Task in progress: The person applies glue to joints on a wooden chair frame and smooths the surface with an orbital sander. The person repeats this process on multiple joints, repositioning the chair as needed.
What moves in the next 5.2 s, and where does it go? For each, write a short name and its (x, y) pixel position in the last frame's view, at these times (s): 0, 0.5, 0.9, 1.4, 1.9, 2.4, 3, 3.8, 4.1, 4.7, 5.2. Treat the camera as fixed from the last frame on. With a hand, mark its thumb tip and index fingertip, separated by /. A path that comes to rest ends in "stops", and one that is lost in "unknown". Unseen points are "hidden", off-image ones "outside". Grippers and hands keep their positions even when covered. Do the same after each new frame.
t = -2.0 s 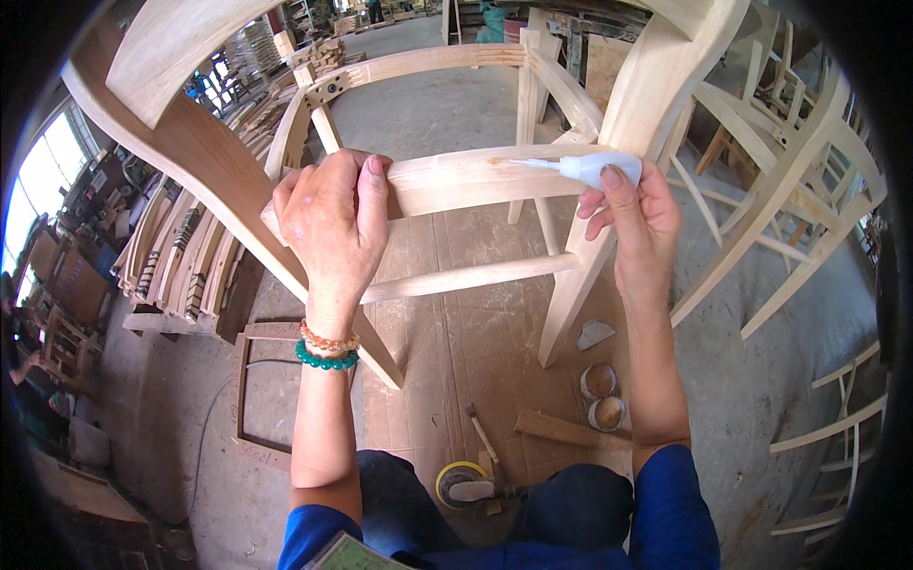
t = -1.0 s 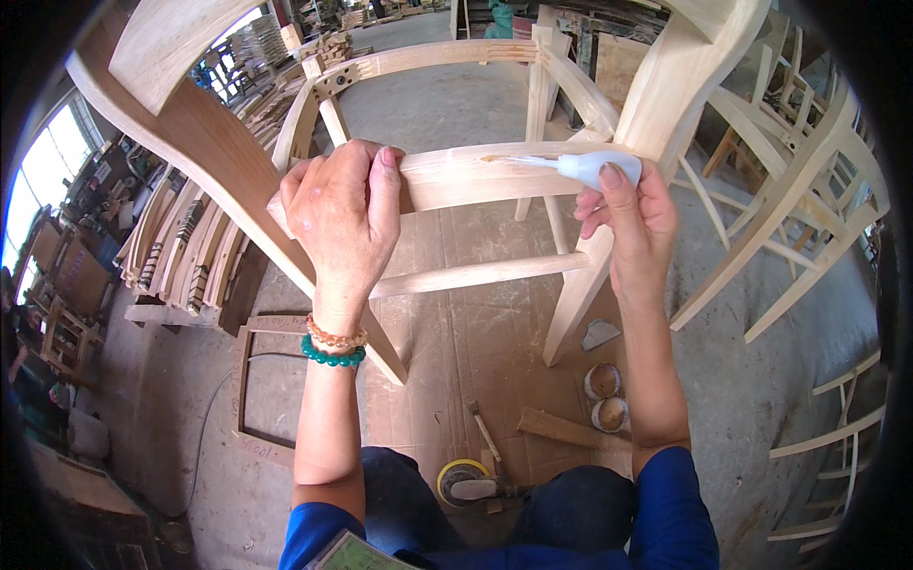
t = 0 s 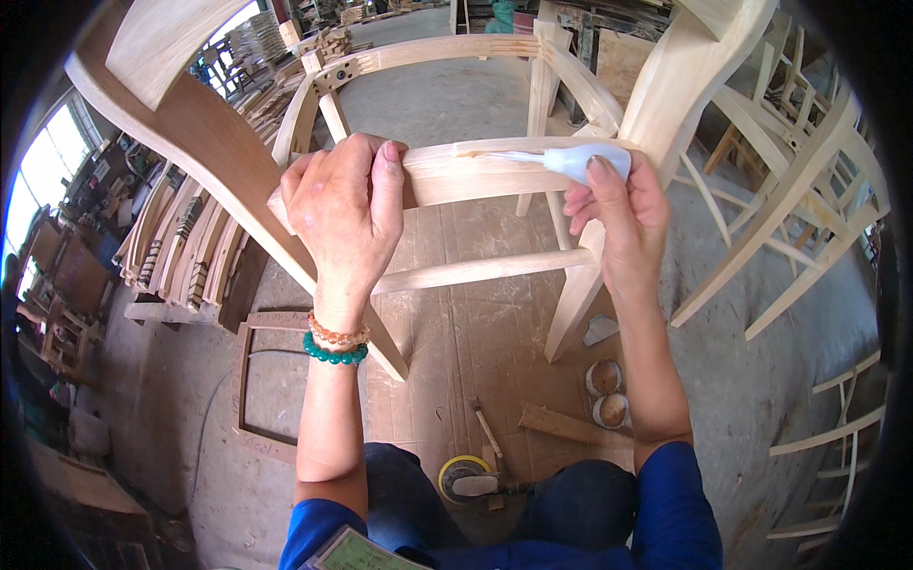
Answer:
small white glue bottle: (581, 162) (636, 172) (619, 169) (646, 176) (657, 182) (679, 185) (677, 184) (676, 183) (679, 186) (701, 196) (607, 341)
pale wooden chair frame: (461, 171) (477, 167) (478, 165) (480, 164) (484, 166) (489, 162) (496, 161) (494, 161) (496, 162) (498, 164) (486, 166)
left hand: (393, 147)/(392, 161) (391, 142)/(391, 155) (389, 140)/(388, 155) (388, 140)/(389, 155) (387, 142)/(387, 157) (386, 139)/(387, 151) (386, 137)/(387, 148) (383, 137)/(384, 149) (384, 136)/(386, 148) (382, 137)/(383, 148) (320, 175)/(314, 154)
right hand: (601, 161)/(588, 158) (653, 176)/(639, 172) (633, 171)/(622, 171) (658, 181)/(647, 179) (667, 186)/(656, 183) (683, 191)/(676, 191) (684, 190)/(677, 190) (684, 190)/(678, 190) (687, 191)/(678, 191) (701, 205)/(694, 203) (601, 353)/(599, 345)

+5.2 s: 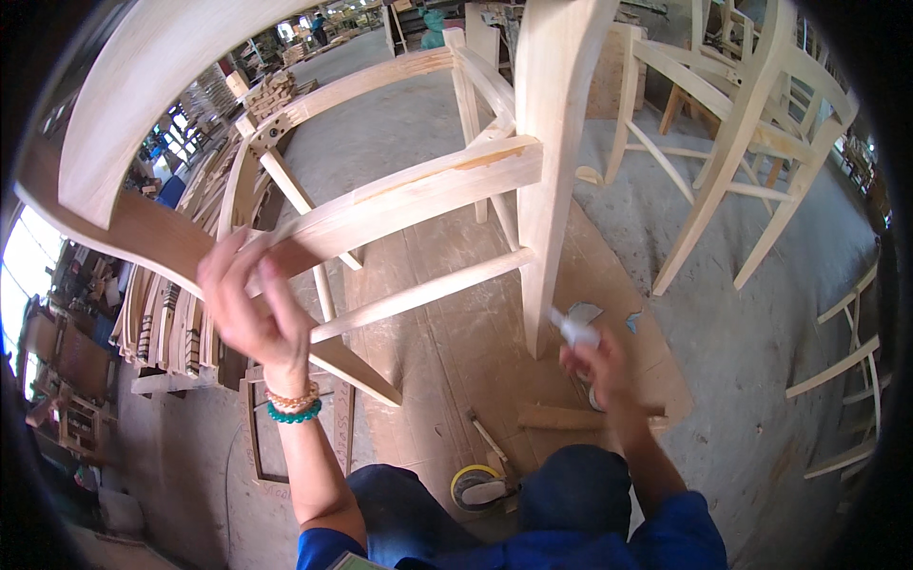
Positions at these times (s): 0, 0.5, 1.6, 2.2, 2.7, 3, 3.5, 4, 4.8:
small white glue bottle: (576, 332) (565, 407) stops
orbital sander with yellow pad: (479, 489) (479, 489) (491, 182) (471, 223) (471, 212) (432, 232) (400, 233) (434, 229) (393, 208)
pale wooden chair frame: (392, 205) (375, 215) (365, 219) (358, 216) (359, 217) (357, 216) (371, 214) (370, 212) (379, 213)
left hand: (250, 254)/(241, 237) (214, 266)/(210, 248) (218, 254)/(217, 233) (218, 258)/(215, 236) (218, 260)/(216, 237) (218, 258)/(218, 236) (226, 258)/(219, 232) (228, 257)/(223, 232) (236, 253)/(234, 229)
right hand: (574, 345)/(571, 336) (551, 465)/(554, 443) (464, 245)/(449, 226) (457, 269)/(439, 250) (463, 261)/(455, 239) (422, 284)/(403, 272) (416, 282)/(385, 272) (456, 273)/(433, 244) (491, 217)/(410, 112)

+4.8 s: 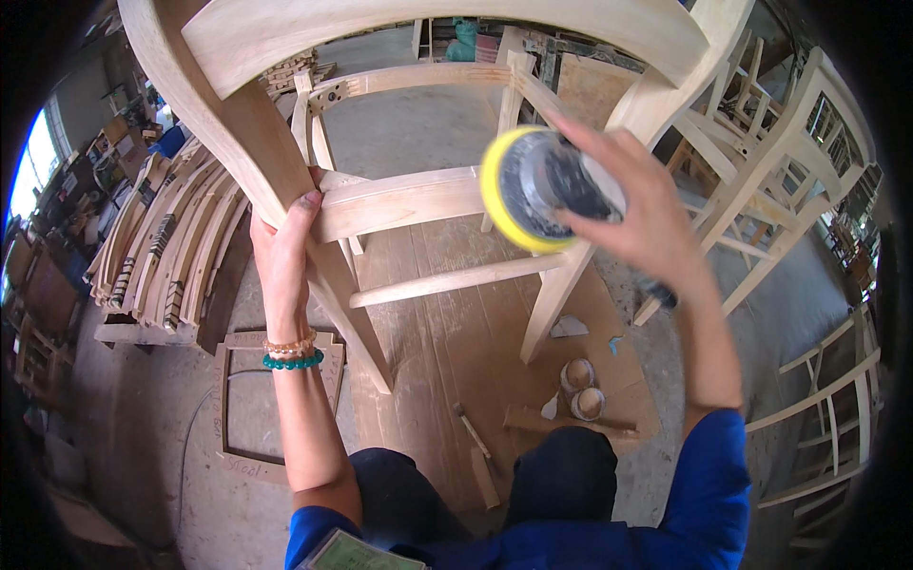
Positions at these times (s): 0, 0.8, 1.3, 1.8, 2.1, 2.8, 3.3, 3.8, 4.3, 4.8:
orbital sander with yellow pad: (545, 190) (524, 196) (573, 180) (522, 238) (552, 205) (550, 223) (526, 243) (482, 232) (514, 225) (455, 232)
pale wooden chair frame: (449, 195) (436, 194) (437, 188) (426, 192) (425, 192) (423, 188) (425, 187) (429, 183) (417, 179) (424, 176)
left hand: (307, 194)/(301, 172) (303, 190)/(293, 166) (292, 194)/(280, 169) (294, 194)/(283, 170) (292, 194)/(279, 169) (287, 194)/(277, 170) (291, 192)/(279, 169) (289, 194)/(281, 171) (275, 196)/(270, 171) (274, 196)/(268, 172)
right hand: (572, 219)/(552, 125) (519, 256)/(514, 188) (570, 224)/(588, 134) (513, 280)/(535, 248) (519, 250)/(553, 204) (517, 263)/(542, 236) (502, 282)/(512, 251) (456, 273)/(451, 264) (481, 259)/(501, 238) (424, 273)/(413, 268)

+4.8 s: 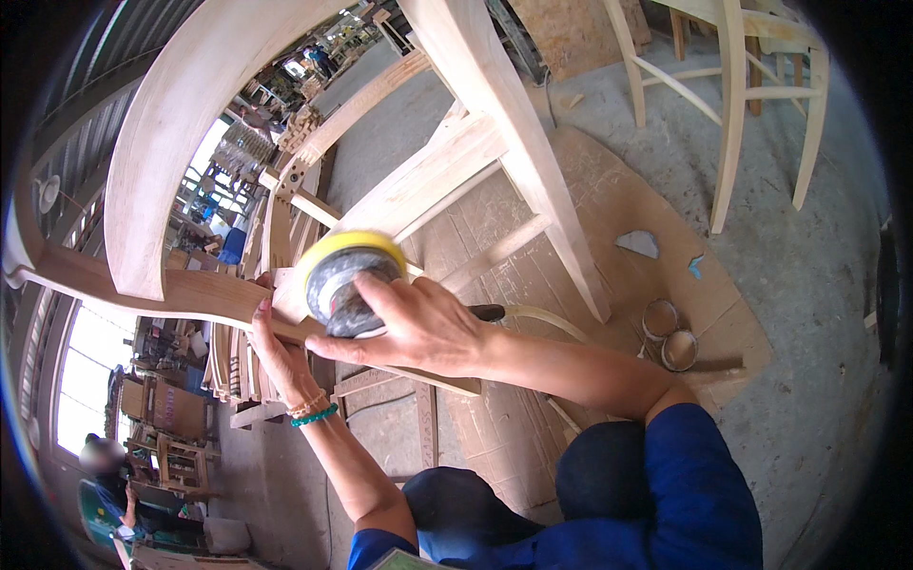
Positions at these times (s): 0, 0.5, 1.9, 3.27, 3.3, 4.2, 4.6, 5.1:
orbital sander with yellow pad: (354, 285) (450, 182) (450, 397) (555, 404) stops
pale wooden chair frame: (382, 208) (375, 227) (387, 223) stops
brown square wooden seat frame: (385, 430) (385, 430) (385, 430) (383, 437) (384, 436) (177, 376) (147, 338) (241, 209)
left hand: (258, 306)/(258, 281) (262, 301)/(258, 283) (278, 312)/(237, 303) (444, 458)/(425, 458) (444, 456)/(425, 457) (197, 450)/(204, 441) (110, 369)/(119, 350) (160, 261)/(175, 243)
right hand: (359, 325)/(312, 343) (463, 228)/(431, 189) (477, 423)/(424, 400) (566, 394)/(541, 372) (566, 392)/(543, 370) (687, 240)/(679, 228) (353, 220)/(317, 215) (265, 207)/(234, 182)

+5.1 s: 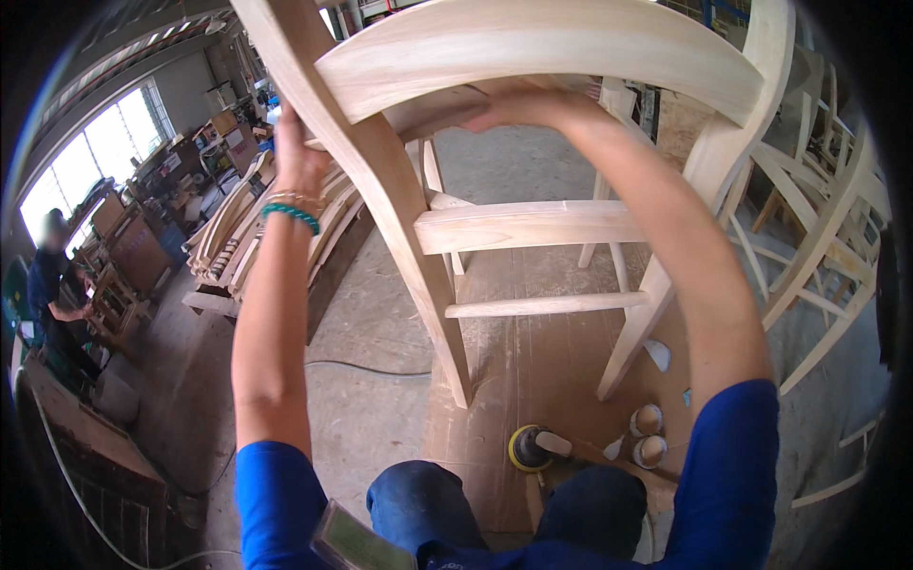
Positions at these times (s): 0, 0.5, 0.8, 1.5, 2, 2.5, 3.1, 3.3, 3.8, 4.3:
brown square wooden seat frame: (392, 114) (478, 116) (480, 117) (569, 133) (562, 112) (570, 104) (578, 146) (573, 142) (548, 140) (555, 153)
left hand: (292, 94)/(313, 91) (403, 122)/(405, 103) (361, 133)/(365, 120) (476, 179)/(495, 136) (485, 168)/(489, 122) (485, 139)/(482, 99) (537, 238)/(499, 164) (538, 234)/(496, 161) (550, 217)/(497, 173) (536, 245)/(496, 169)
right hand: (465, 134)/(446, 90) (576, 153)/(543, 107) (576, 153)/(545, 106) (555, 184)/(566, 142) (613, 132)/(563, 143) (600, 101)/(559, 114) (560, 221)/(586, 175) (563, 211)/(588, 158) (557, 206)/(598, 178) (559, 140)/(590, 113)

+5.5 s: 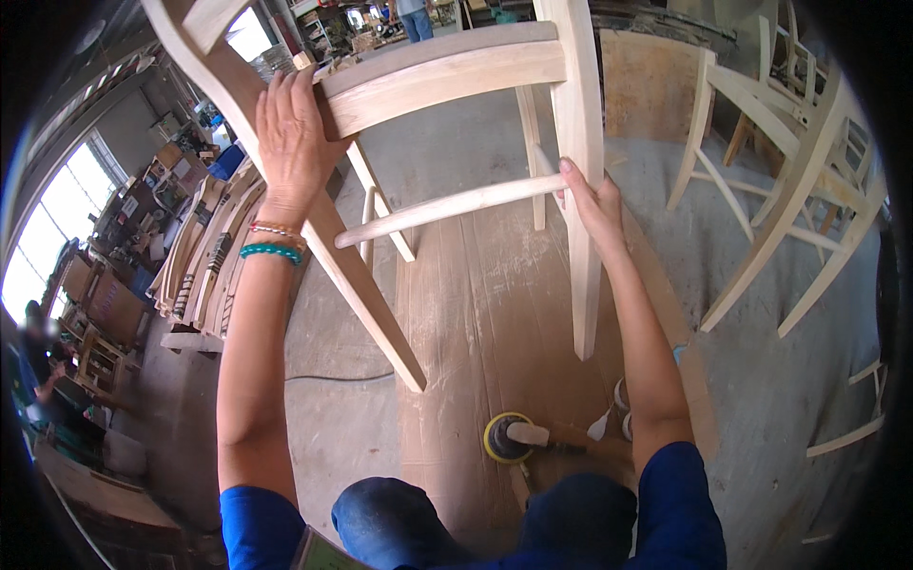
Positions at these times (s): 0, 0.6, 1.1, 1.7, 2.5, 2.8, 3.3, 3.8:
pale wooden chair frame: (442, 88) (432, 116) (447, 168) (378, 200) (354, 208) (358, 205) (353, 209) (358, 178)
brown square wooden seat frame: (428, 50) (401, 71) (425, 98) (352, 126) (397, 112) (402, 109) (348, 135) (432, 100)
left hand: (348, 127)/(322, 61) (458, 97)/(441, 48) (434, 144)/(436, 109) (272, 242)/(216, 220) (243, 307)/(204, 272) (248, 312)/(210, 275) (257, 328)/(219, 292) (248, 318)/(212, 274)
right hand: (564, 163)/(564, 166) (587, 173)/(583, 184) (581, 228)/(583, 221) (470, 275)/(496, 180) (447, 103)/(435, 80) (441, 108)/(423, 82) (400, 101)/(392, 92) (437, 63)/(440, 106)

